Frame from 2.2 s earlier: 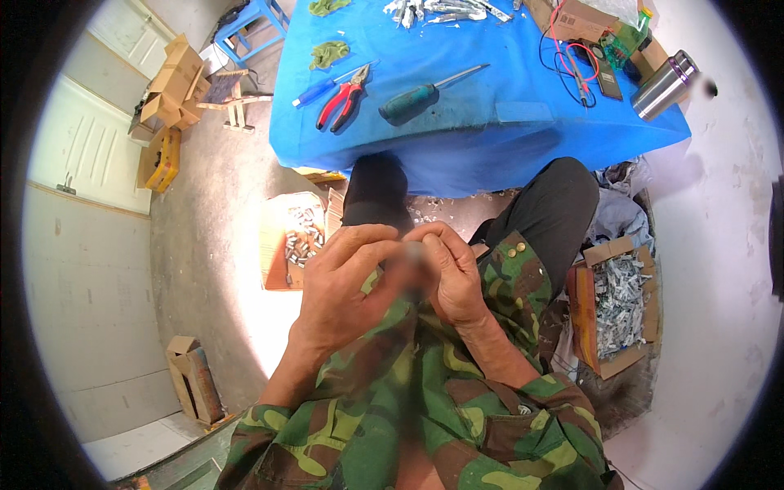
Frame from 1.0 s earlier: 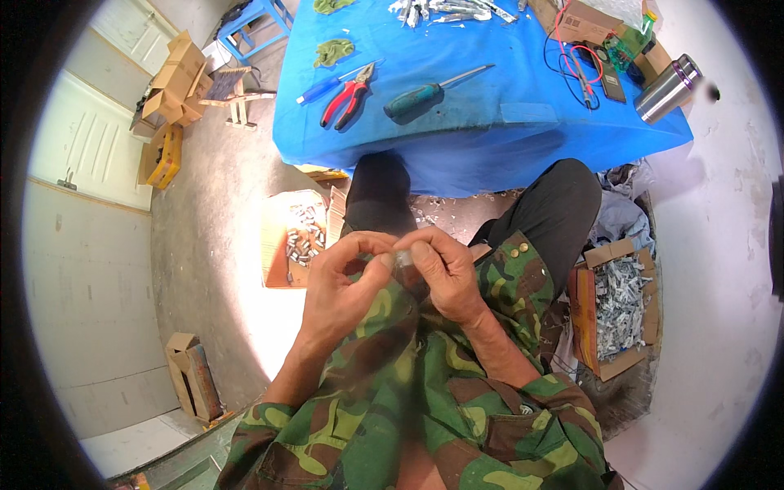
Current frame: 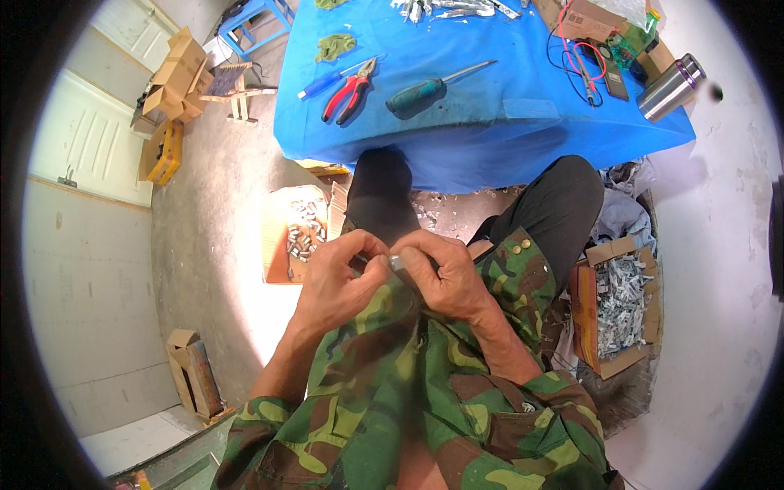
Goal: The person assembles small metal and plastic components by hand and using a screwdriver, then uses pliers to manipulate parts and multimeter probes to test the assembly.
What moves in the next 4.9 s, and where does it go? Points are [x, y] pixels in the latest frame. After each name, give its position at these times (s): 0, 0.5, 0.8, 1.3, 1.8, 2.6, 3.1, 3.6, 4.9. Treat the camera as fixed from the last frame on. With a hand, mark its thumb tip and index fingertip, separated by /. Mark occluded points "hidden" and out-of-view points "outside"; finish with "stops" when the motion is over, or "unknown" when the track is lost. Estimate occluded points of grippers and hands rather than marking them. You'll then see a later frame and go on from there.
small silver motor: [397, 262] [413, 254] [437, 228] [440, 221] [438, 223] [427, 228] [417, 238] [414, 240] [424, 231]
left hand: [380, 259]/[380, 256] [366, 248]/[367, 251] [393, 242]/[389, 243] [421, 231]/[422, 211] [425, 238]/[431, 223] [420, 244]/[422, 224] [412, 237]/[415, 226] [411, 234]/[418, 229] [407, 224]/[419, 217]
right hand: [406, 252]/[399, 254] [421, 241]/[409, 248] [454, 219]/[431, 221] [454, 217]/[432, 216] [455, 213]/[431, 214] [444, 220]/[421, 223] [432, 226]/[411, 229] [427, 229]/[411, 235] [437, 220]/[417, 223]

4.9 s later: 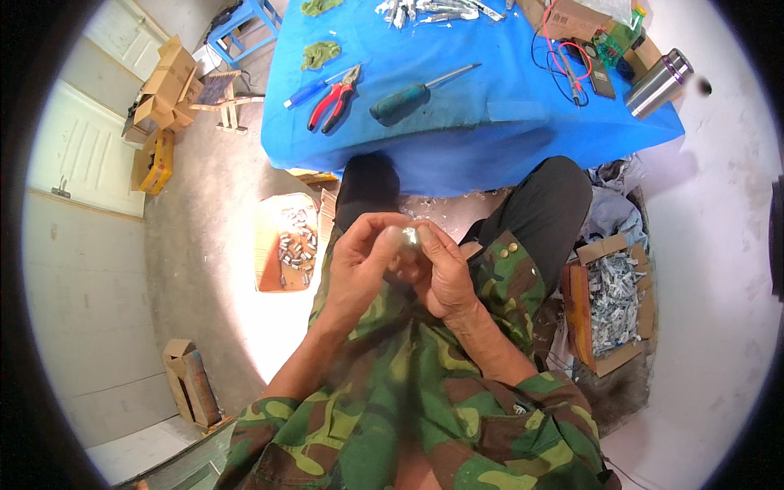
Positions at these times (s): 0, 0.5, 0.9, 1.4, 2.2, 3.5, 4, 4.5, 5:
small silver motor: [410, 236] [451, 180] [519, 82] [524, 91] [526, 96] [495, 86] stops
red-handled pliers: [337, 94] [337, 94] [337, 94] [337, 94] [337, 94] [344, 96] [334, 107] [321, 114] [401, 79]
green-handled screwdriver: [415, 94] [415, 94] [415, 94] [415, 94] [420, 98] [387, 69] stops
left hand: [393, 229]/[405, 223] [369, 190]/[375, 191] [367, 144]/[364, 140] [358, 92]/[353, 78] [407, 112]/[400, 95] [354, 104]/[339, 87] [338, 126]/[326, 125] [300, 117]/[309, 130] [379, 85]/[394, 93]
right hand: [423, 225]/[403, 228] [455, 190]/[447, 172] [515, 90]/[515, 79] [517, 94]/[521, 89] [519, 98]/[526, 93] [490, 90]/[497, 85] stops

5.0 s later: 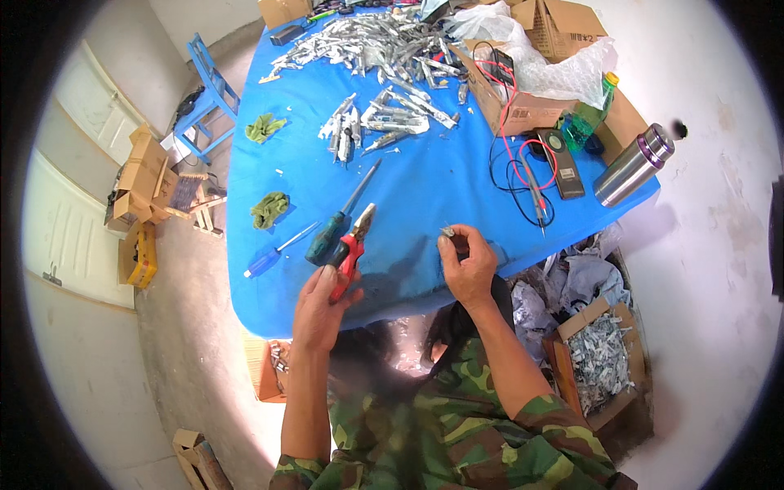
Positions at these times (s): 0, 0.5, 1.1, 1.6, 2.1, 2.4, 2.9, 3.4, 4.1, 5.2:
red-handled pliers: [350, 246] [398, 252] [404, 252] [405, 252] [404, 250] stops
left hand: [328, 266]/[345, 265] [386, 285]/[384, 268] [387, 285]/[384, 270] [383, 281]/[382, 271] [383, 283]/[381, 273] [382, 280]/[380, 271] [388, 280]/[382, 269] [389, 280]/[386, 265] stops
right hand: [443, 239]/[452, 231] [445, 238]/[454, 229] [450, 234]/[455, 223] [444, 238]/[448, 225] [444, 238]/[448, 225] [443, 238]/[447, 225] [439, 241]/[443, 224] [440, 237]/[443, 223] [450, 237]/[451, 215] [436, 236]/[444, 221]

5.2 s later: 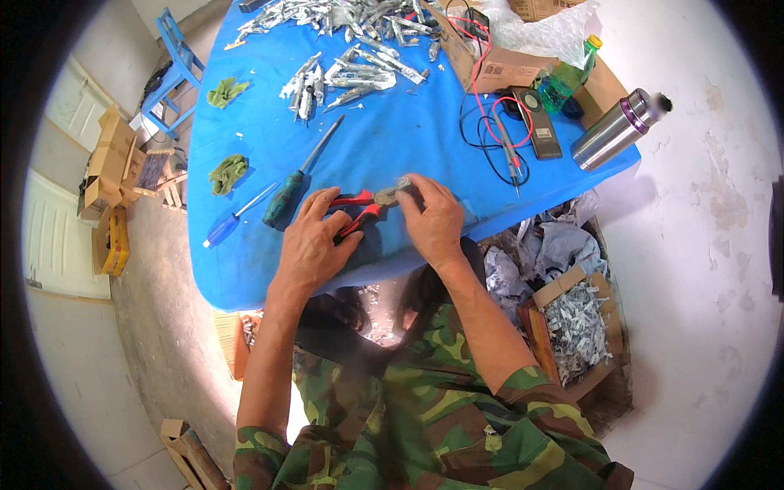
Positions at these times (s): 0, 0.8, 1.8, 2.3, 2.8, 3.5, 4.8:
multimeter probe with red lead: [510, 147] [510, 147] [506, 147] [510, 140] [543, 165] [427, 102] [470, 169]
multimeter probe with black lead: [507, 153] [507, 153] [502, 152] [506, 141] [533, 171] [409, 113] [354, 140]
left hand: [356, 238]/[343, 226] [347, 241]/[333, 216] [284, 253]/[282, 252] [287, 252]/[285, 253] [290, 251]/[287, 251] [396, 162]/[391, 137] [364, 137]/[368, 145]
right hand: [402, 195]/[410, 179] [415, 203]/[419, 173] [517, 152]/[523, 154] [508, 153]/[516, 161] [541, 160]/[534, 170] [406, 124]/[407, 123] [461, 166]/[455, 173]

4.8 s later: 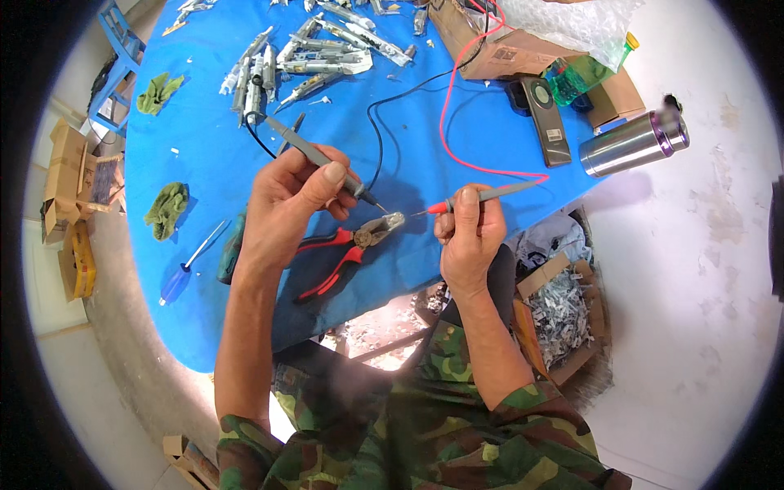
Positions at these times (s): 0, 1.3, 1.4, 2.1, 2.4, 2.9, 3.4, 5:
left hand: [336, 163]/[341, 166] [339, 170]/[343, 173] [340, 172]/[345, 173] [350, 180]/[353, 179] [351, 181]/[353, 181] [346, 179]/[349, 180] [345, 179]/[347, 180] [352, 187]/[351, 186]
right hand: [467, 190]/[457, 196] [451, 191]/[446, 196] stops

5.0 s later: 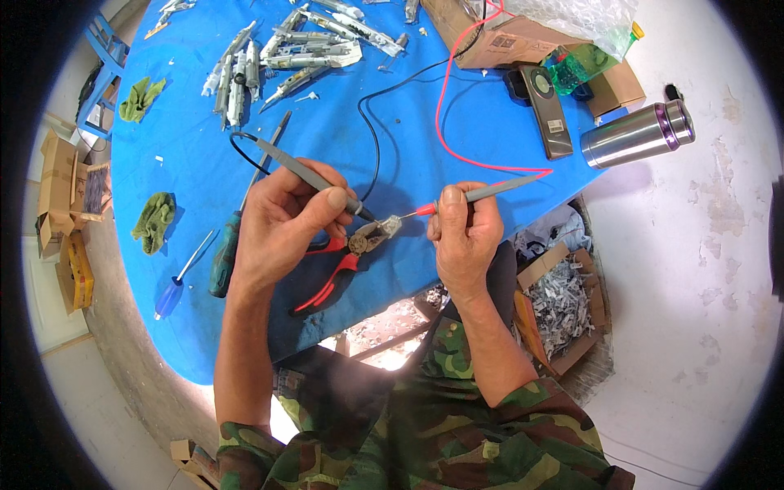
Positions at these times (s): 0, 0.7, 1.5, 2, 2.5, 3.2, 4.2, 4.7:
small silver motor: [391, 225] [391, 225] [391, 225] [391, 225] [391, 225] [391, 225] [411, 220] [324, 376]
multimeter probe with red lead: [474, 196] [473, 195] [480, 206] [540, 251] [688, 234] [492, 109] [494, 144] [494, 144]
multimeter probe with black lead: [315, 180] [314, 181] [301, 172] [532, 276] [675, 227] [484, 109] [484, 146] [484, 146]
left hand: [343, 191]/[342, 189] [344, 193]/[343, 189] [316, 202]/[312, 148] [474, 306]/[512, 231] [413, 341]/[400, 298] [299, 369]/[285, 348] [328, 367]/[314, 349] [331, 385]/[304, 360]
right hand: [449, 190]/[446, 196] [450, 190]/[445, 196] [470, 197]/[445, 220] [477, 275]/[464, 261] [637, 225]/[628, 224] [481, 125]/[498, 121] [411, 223]/[403, 201] [346, 371]/[313, 339]

